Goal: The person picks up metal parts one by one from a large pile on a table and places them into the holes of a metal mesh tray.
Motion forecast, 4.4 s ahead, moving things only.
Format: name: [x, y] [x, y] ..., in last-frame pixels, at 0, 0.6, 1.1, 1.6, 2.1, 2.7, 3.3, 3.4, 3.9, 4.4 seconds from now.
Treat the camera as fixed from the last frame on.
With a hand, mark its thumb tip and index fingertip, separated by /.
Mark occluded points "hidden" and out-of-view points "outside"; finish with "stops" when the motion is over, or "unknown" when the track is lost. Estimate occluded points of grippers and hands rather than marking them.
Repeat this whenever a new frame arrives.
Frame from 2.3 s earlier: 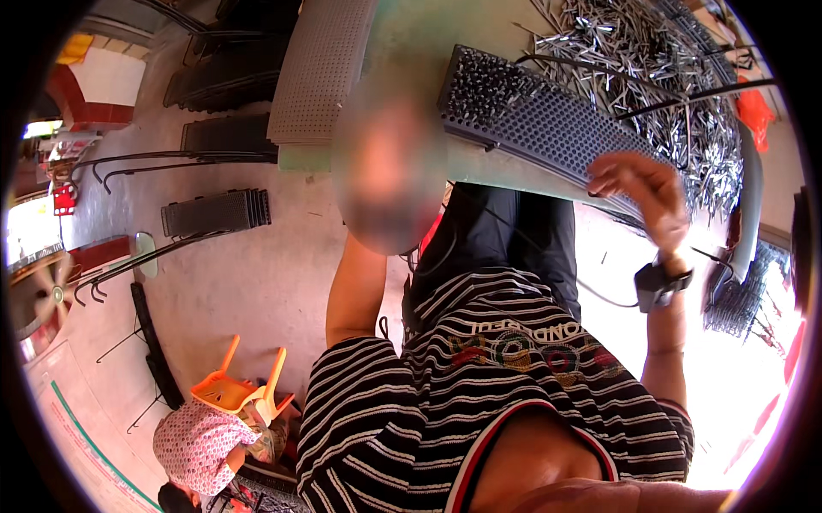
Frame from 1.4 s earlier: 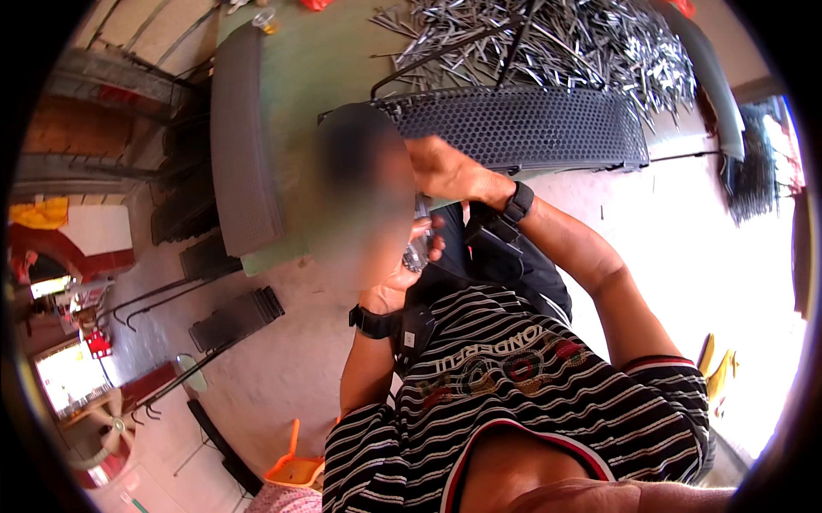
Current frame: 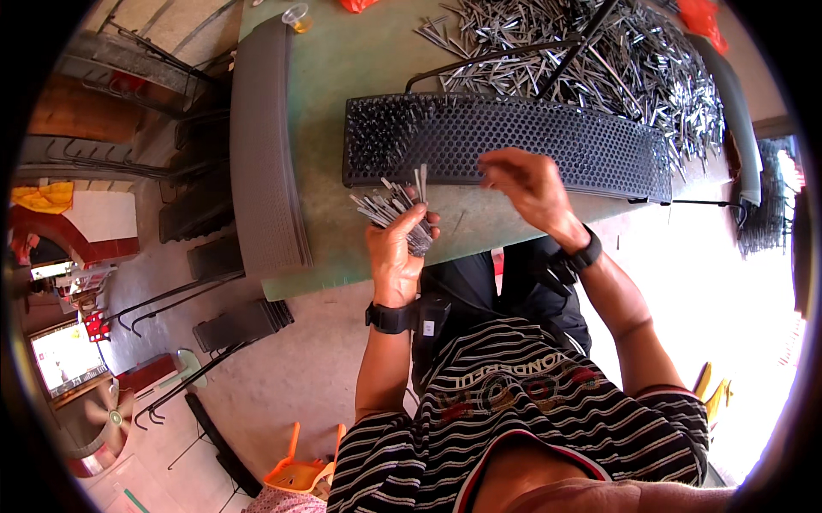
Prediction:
bundle of thin metal rods: [401, 213] [403, 201] [407, 194] [416, 192] [416, 193] [425, 192] [416, 193] [415, 193] [420, 190] [422, 193]
thin metal rod: hidden hidden [429, 172] [448, 158] [457, 104] hidden hidden hidden hidden hidden
left hand: [420, 207]/[409, 193] [429, 197]/[422, 189] [434, 190]/[424, 181] [445, 189]/[437, 179] [441, 193]/[436, 188] [448, 188]/[438, 179] [442, 193]/[436, 189] [440, 191]/[434, 188] [448, 189]/[441, 183] [449, 197]/[444, 187]
right hand: [493, 175]/[482, 162] [471, 100]/[472, 93] [448, 105]/[451, 99] [455, 133]/[453, 137] [465, 97]/[467, 94] [453, 159]/[453, 167] [471, 90]/[473, 83] [468, 91]/[470, 85] [446, 161]/[450, 163] [473, 95]/[479, 90]

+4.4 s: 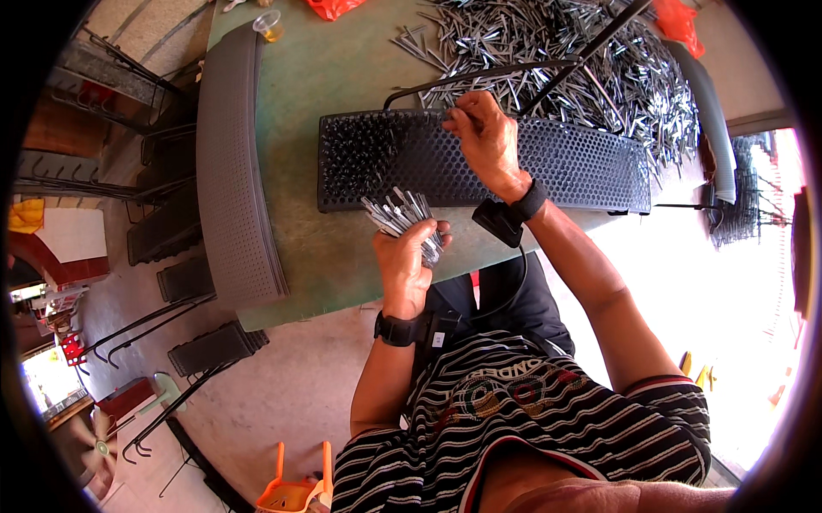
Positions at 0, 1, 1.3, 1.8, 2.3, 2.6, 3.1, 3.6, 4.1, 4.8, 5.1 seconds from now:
bundle of thin metal rods: [403, 217] [396, 220] [393, 220] [399, 219] [396, 222] stops
thin metal rod: hidden hidden hidden [431, 188] [417, 130] hidden hidden hidden hidden hidden hidden
left hand: [432, 221]/[426, 209] [424, 219]/[417, 211] [423, 216]/[413, 208] [428, 217]/[421, 206] [423, 221]/[418, 216] [419, 219]/[414, 214] [421, 220]/[416, 215] [420, 220]/[415, 218] [428, 225]/[423, 223] [414, 221]/[412, 220] [419, 220]/[413, 213]
right hand: [456, 113]/[462, 107] [438, 118]/[444, 112] [433, 123]/[437, 117] [429, 166]/[431, 165] [423, 126]/[425, 121] [416, 135]/[422, 128] [425, 129]/[431, 123] [403, 143]/[411, 135] [424, 133]/[423, 124] [417, 148]/[419, 142] [423, 147]/[427, 145]

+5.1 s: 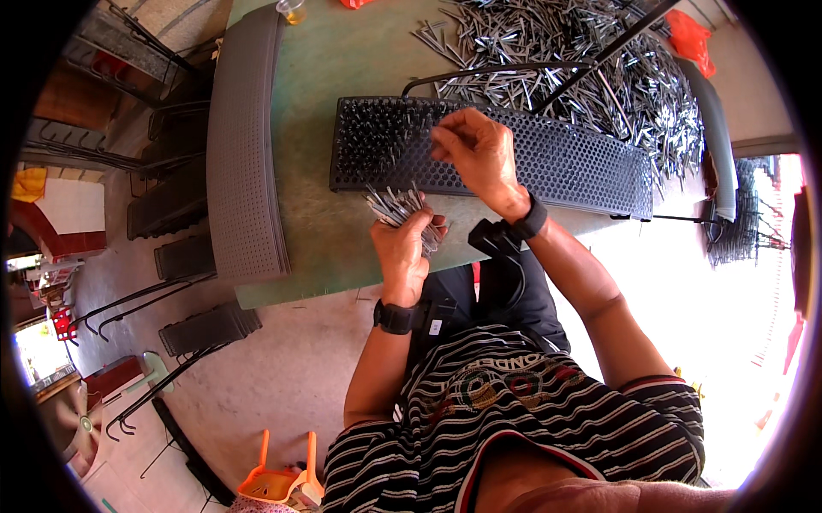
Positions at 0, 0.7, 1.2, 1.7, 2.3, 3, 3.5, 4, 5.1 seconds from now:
bundle of thin metal rods: [402, 210] [394, 215] [396, 213] [390, 217] [396, 221] [387, 228] [386, 226] hidden [387, 224]
left hand: [429, 206]/[423, 199] [423, 209]/[413, 199] [425, 210]/[416, 198] [417, 210]/[409, 205] [421, 218]/[411, 203] [407, 217]/[403, 212] [405, 213]/[400, 208] unknown
right hand: [440, 134]/[443, 133] [418, 143]/[417, 138] [433, 131]/[435, 126] [422, 160]/[424, 155] [423, 137]/[426, 128] [410, 142]/[414, 132] [415, 139]/[418, 129] [417, 139]/[419, 130] [418, 163]/[421, 164]

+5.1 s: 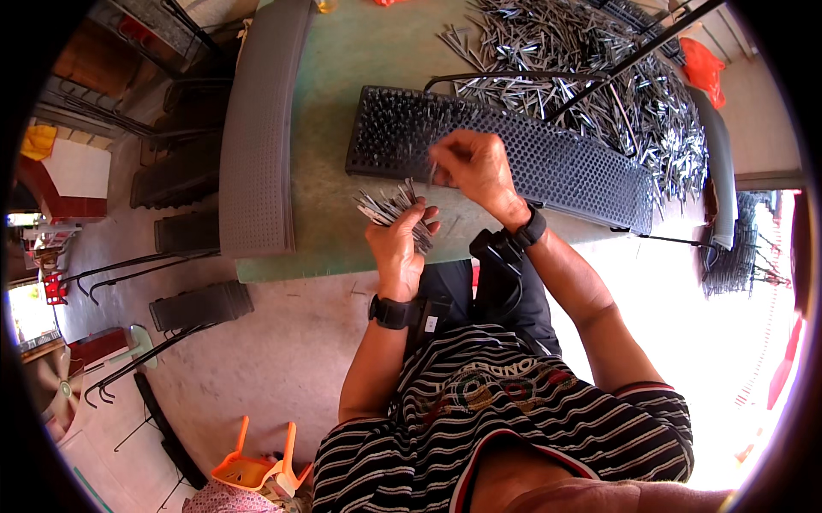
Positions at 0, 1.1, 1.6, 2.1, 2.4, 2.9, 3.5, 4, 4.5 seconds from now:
bundle of thin metal rods: [396, 210] [395, 209] [390, 212] [391, 215] [386, 216] [401, 209] [415, 198] stops
left hand: [419, 204]/[415, 198] [424, 205]/[415, 193] [415, 207]/[408, 200] [416, 211]/[410, 203] [410, 213]/[406, 206] [426, 204]/[419, 196] [437, 189]/[432, 184] [442, 188]/[432, 179] [436, 193]/[431, 186]
right hand: [433, 154]/[435, 156] [430, 155]/[433, 156] [417, 149]/[421, 145] [425, 142]/[429, 137] [413, 147]/[415, 143] [429, 177]/[433, 179] [461, 116]/[467, 109] [448, 146]/[453, 145] [471, 109]/[474, 106]

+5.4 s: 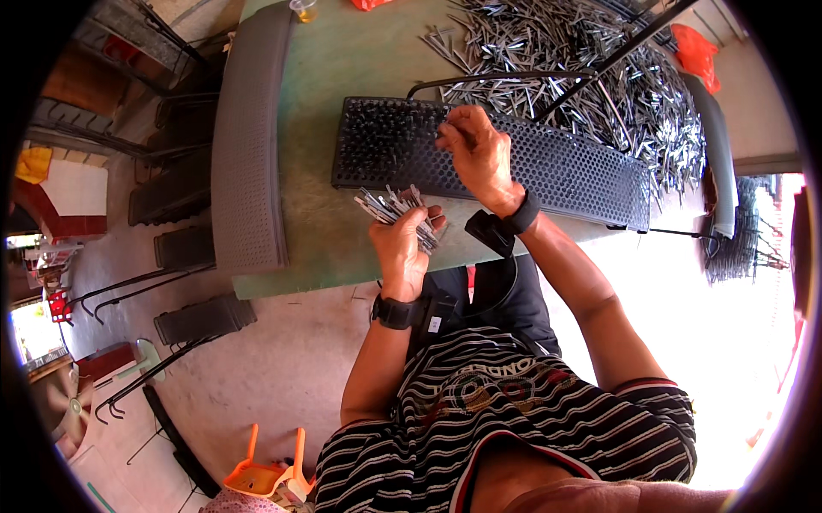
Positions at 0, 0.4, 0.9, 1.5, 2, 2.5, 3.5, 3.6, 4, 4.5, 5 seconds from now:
bundle of thin metal rods: [398, 209] [395, 210] [403, 211] [390, 199] [410, 203] [422, 220] [394, 217] [393, 217] [395, 215] [384, 219] [380, 220]
left hand: [422, 207]/[416, 195] [420, 205]/[411, 193] [429, 205]/[424, 196] [428, 191]/[406, 167] [443, 202]/[433, 193] [446, 228]/[439, 224] [418, 213]/[413, 206] [417, 211]/[413, 205] [422, 208]/[416, 200] [410, 215]/[402, 207] [404, 215]/[398, 208]
right hand: [447, 126]/[451, 120] [431, 132]/[434, 129] [445, 131]/[447, 128] [462, 171]/[424, 190] [446, 181]/[429, 193] [412, 196]/[416, 193] [430, 140]/[433, 132] [427, 142]/[429, 138] [420, 190]/[424, 190] [441, 138]/[442, 131] [415, 149]/[421, 143]

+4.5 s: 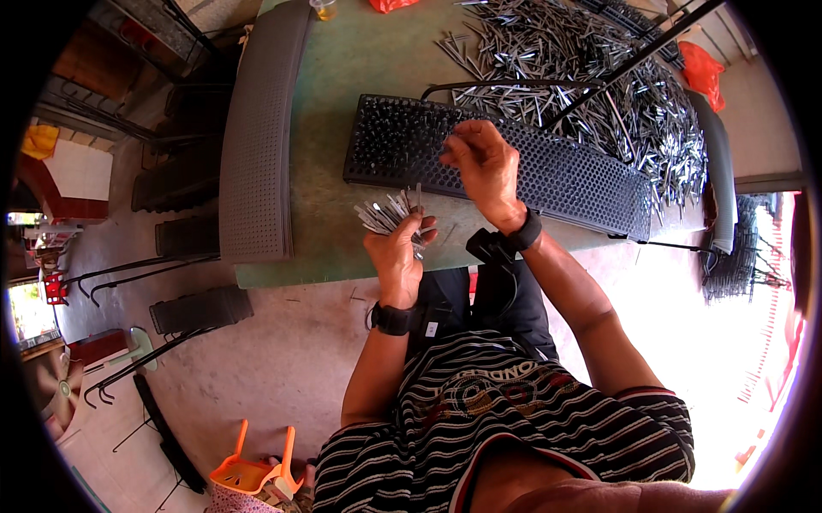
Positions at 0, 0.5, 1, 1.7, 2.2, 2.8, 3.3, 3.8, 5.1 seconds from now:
bundle of thin metal rods: [393, 215] [388, 217] [391, 216] [400, 212] [391, 215] [398, 214] [387, 219] [423, 197] [442, 191]
left hand: [418, 213]/[411, 205] [413, 212]/[407, 206] [417, 210]/[409, 204] [429, 208]/[421, 201] [416, 211]/[410, 204] [424, 210]/[416, 201] [411, 214]/[404, 205] [452, 197]/[447, 189] [469, 188]/[463, 180]
right hand: [454, 139]/[455, 133] [428, 149]/[434, 143] [441, 149]/[445, 141] [425, 185]/[426, 185] [433, 153]/[437, 146] [431, 173]/[432, 178] [415, 167]/[418, 161] [491, 139]/[488, 139] [478, 160]/[478, 167]

